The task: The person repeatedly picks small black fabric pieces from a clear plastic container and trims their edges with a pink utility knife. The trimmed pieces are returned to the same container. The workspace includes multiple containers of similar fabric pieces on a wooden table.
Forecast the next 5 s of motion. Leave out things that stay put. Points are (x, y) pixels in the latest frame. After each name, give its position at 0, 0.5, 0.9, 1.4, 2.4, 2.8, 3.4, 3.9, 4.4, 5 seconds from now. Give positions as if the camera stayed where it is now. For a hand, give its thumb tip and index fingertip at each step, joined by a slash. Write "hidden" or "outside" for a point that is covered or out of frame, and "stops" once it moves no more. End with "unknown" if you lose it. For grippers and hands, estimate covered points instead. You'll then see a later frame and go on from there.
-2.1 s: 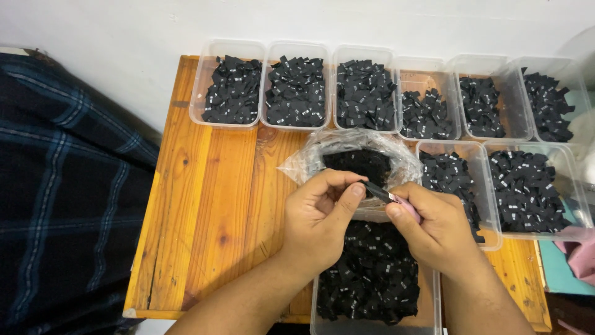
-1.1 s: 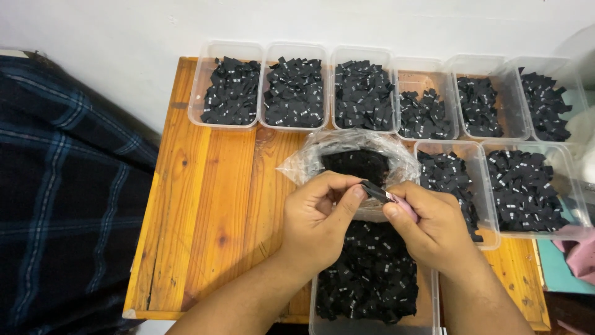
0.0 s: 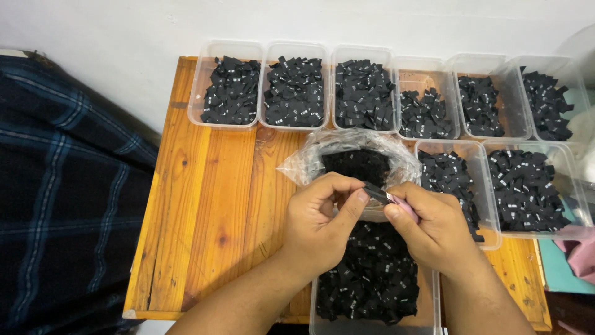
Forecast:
pink thread snips: (391, 198) (392, 199) (395, 196) (392, 198) (401, 194) (406, 197) (414, 195) (417, 194) (415, 197) (415, 201)
small black fabric label: (365, 189) (368, 189) (369, 189) (368, 190) (378, 195) (384, 198) (388, 198) (389, 198) (387, 198) hidden
left hand: (366, 189)/(368, 195) (366, 189)/(368, 195) (365, 191)/(370, 195) (365, 194)/(369, 194) (372, 199)/(380, 193) (374, 205)/(380, 183) (377, 206)/(372, 173) (367, 197)/(372, 189) (381, 206)/(383, 194) (284, 116)/(274, 103)
right hand: (392, 205)/(387, 211) (392, 203)/(387, 212) (395, 204)/(392, 209) (392, 206)/(390, 212) (399, 203)/(392, 203) (389, 206)/(395, 201) (397, 201)/(397, 200) (399, 199)/(402, 203) (395, 201)/(396, 201) (397, 202)/(395, 197)

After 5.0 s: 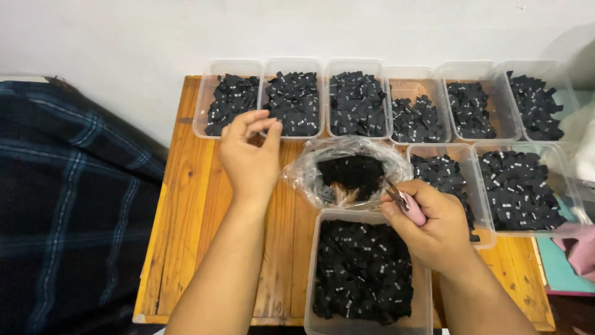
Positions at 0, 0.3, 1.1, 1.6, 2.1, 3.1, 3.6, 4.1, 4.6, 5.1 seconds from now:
pink thread snips: (404, 202) (404, 204) (415, 203) (413, 204) (416, 199) (409, 198) (414, 201) (426, 204) (419, 228) (420, 226)
left hand: (280, 127)/(270, 115) (287, 133)/(286, 120) (355, 249)/(359, 252) (356, 246)/(361, 251) (373, 263)/(367, 257) (373, 258)/(374, 258) (371, 249)/(381, 250) (378, 227)/(376, 225) (380, 225)/(373, 224) (386, 228)/(385, 218)
right hand: (387, 204)/(386, 199) (386, 203)/(386, 203) (399, 201)/(398, 197) (395, 202)/(394, 198) (398, 200)/(396, 198) (394, 201)/(392, 198) (396, 201)/(394, 200) (405, 205)/(399, 197) (386, 229)/(387, 221) (391, 223)/(392, 225)

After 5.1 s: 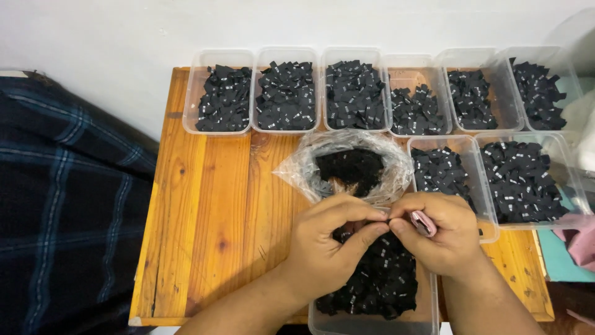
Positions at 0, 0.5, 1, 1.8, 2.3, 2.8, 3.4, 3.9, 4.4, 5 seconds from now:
pink thread snips: (422, 222) (422, 208) (420, 204) (428, 198) (426, 199) (416, 206) (420, 201) (420, 204) (422, 194) (408, 204)
small black fabric label: (388, 221) (385, 214) (382, 208) (384, 207) (382, 206) (381, 209) (383, 210) (383, 207) (386, 206) (382, 213)
left hand: (388, 226)/(386, 216) (382, 221)/(378, 216) (376, 215)/(371, 209) (377, 214)/(374, 205) (377, 213)/(373, 202) (379, 213)/(378, 210) (378, 214)/(379, 210) (380, 213)/(379, 208) (374, 214)/(380, 215) (380, 218)/(382, 210)
right hand: (392, 220)/(392, 221) (395, 208)/(391, 206) (391, 209)/(389, 205) (397, 200)/(396, 203) (396, 200)/(396, 205) (389, 206)/(387, 210) (394, 204)/(392, 213) (390, 206)/(393, 211) (397, 198)/(400, 206) (387, 210)/(384, 206)

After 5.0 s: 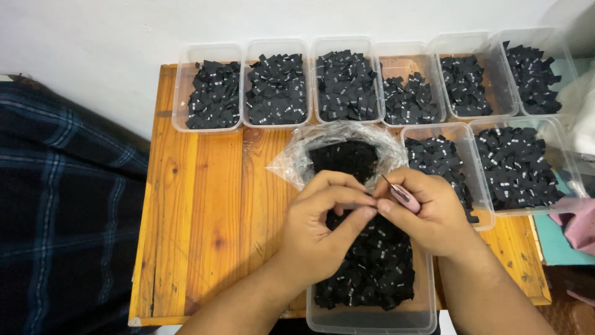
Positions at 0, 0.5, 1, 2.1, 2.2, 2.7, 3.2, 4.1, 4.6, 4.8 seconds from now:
pink thread snips: (402, 195) (373, 189) (374, 187) (372, 189) (372, 189) (376, 191) stops
small black fabric label: (375, 205) (341, 177) (339, 177) (337, 178) (337, 178) (338, 179) (333, 179) (334, 182) stops
left hand: (373, 210)/(374, 202) (338, 186)/(339, 176) (337, 185)/(333, 177) (336, 187)/(334, 183) (336, 188)/(335, 182) (335, 186)/(333, 181) (332, 185)/(318, 158) (335, 188)/(322, 162) (338, 187)/(342, 178) (338, 188)/(341, 178)
right hand: (380, 201)/(378, 197) (374, 201)/(370, 187) (373, 199)/(371, 177) (373, 200)/(367, 187) (374, 200)/(368, 187) (377, 199)/(370, 192) (379, 198)/(368, 190) (378, 198)/(367, 193) stops

